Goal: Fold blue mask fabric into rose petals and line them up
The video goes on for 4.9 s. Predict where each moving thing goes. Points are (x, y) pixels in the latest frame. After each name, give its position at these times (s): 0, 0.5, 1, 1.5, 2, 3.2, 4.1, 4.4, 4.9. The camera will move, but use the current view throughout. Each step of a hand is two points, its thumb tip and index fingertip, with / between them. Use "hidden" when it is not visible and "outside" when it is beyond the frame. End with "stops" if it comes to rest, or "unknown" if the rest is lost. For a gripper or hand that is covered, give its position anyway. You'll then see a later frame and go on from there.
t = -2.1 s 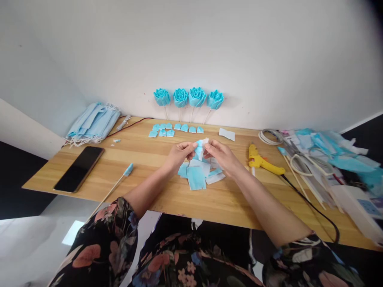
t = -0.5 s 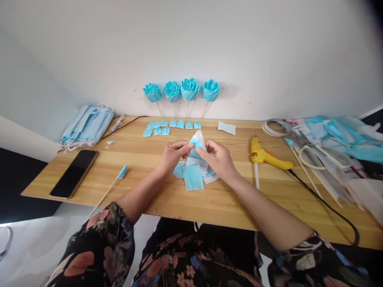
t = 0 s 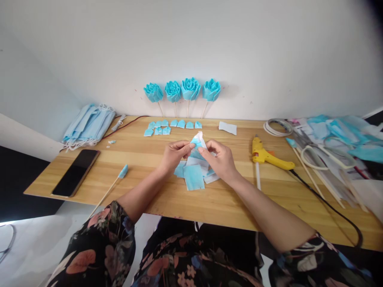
blue and white mask fabric piece: (199, 142) (193, 136) (193, 136) (198, 141) (201, 144) (201, 149) (202, 147) (201, 148) (199, 148)
left hand: (197, 144)/(189, 156) (191, 138)/(185, 150) (190, 138)/(183, 151) (197, 144)/(190, 155) (201, 150)/(196, 154) (201, 150)/(194, 154) (203, 151)/(197, 155) (203, 151)/(195, 156) (199, 147)/(193, 153)
right hand: (199, 148)/(208, 156) (195, 150)/(196, 141) (198, 147)/(197, 145) (199, 148)/(199, 134) (200, 147)/(199, 132) (204, 142)/(205, 130) (200, 145)/(201, 132) (200, 145)/(201, 133) (219, 131)/(214, 131)

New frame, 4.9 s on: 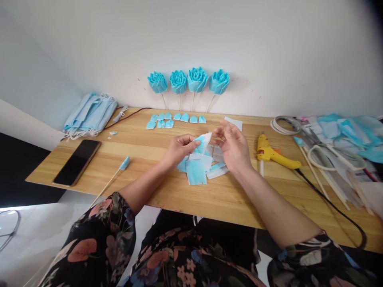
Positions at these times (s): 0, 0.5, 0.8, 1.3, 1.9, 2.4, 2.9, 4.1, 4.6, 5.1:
blue and white mask fabric piece: (203, 143) (202, 140) (202, 140) (201, 139) (201, 138) (190, 128) (192, 130) stops
left hand: (203, 142)/(196, 148) (202, 139)/(196, 146) (202, 139)/(196, 146) (199, 138)/(193, 146) (200, 138)/(192, 147) (189, 127)/(181, 140) (192, 128)/(183, 142) stops
right hand: (226, 125)/(220, 126) (230, 125)/(211, 134) (209, 136)/(205, 138) (211, 134)/(206, 143) (199, 146)/(208, 153) (200, 145)/(199, 139) (211, 135)/(215, 150) (188, 173)/(203, 176) (189, 172)/(180, 173) (199, 154)/(203, 165)

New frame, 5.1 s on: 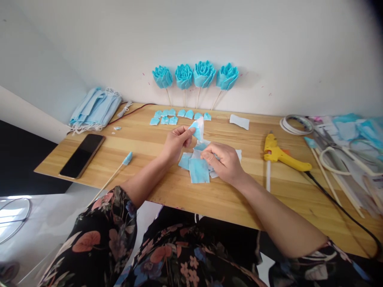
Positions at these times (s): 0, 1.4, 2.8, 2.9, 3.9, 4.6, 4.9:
blue and white mask fabric piece: (198, 128) (207, 135) (201, 131) stops
left hand: (197, 128)/(189, 139) (207, 137)/(200, 144) (204, 130)/(195, 141) (202, 129)/(194, 139) (203, 131)/(196, 140) (205, 135)/(196, 144) (203, 132)/(196, 141)
right hand: (202, 151)/(206, 163) (208, 139)/(209, 142) (203, 144)/(204, 152) (204, 143)/(203, 151) (207, 140)/(203, 149) (205, 147)/(208, 153) (210, 138)/(206, 144)

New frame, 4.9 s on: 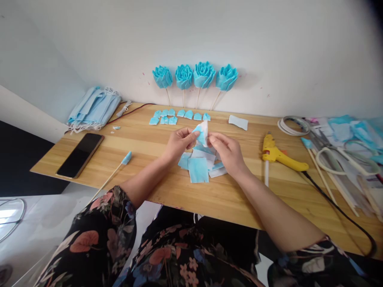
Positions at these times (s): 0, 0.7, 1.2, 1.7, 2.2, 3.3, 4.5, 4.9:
blue and white mask fabric piece: (202, 133) (208, 138) (210, 135) (208, 137) (209, 136) stops
left hand: (203, 131)/(196, 140) (206, 133)/(197, 146) (213, 146)/(203, 147) (207, 147)/(203, 149) (207, 147)/(203, 148) (212, 143)/(203, 147) (210, 144)/(204, 147) (207, 144)/(201, 147)
right hand: (210, 138)/(206, 144) (210, 138)/(214, 145) stops

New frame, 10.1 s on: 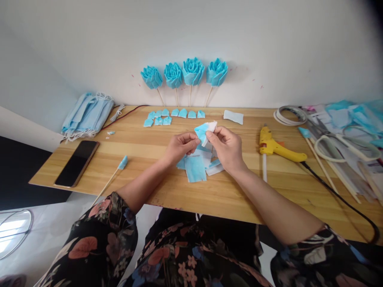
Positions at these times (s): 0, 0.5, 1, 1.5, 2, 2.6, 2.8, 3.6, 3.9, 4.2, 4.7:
left hand: (204, 141)/(197, 145) (202, 143)/(196, 147) (198, 146)/(195, 148) (201, 139)/(197, 149) (203, 142)/(195, 147) (197, 147)/(194, 151) (198, 144)/(194, 149) (204, 142)/(198, 146) (202, 141)/(197, 148) (203, 141)/(196, 147) (198, 145)/(195, 149)

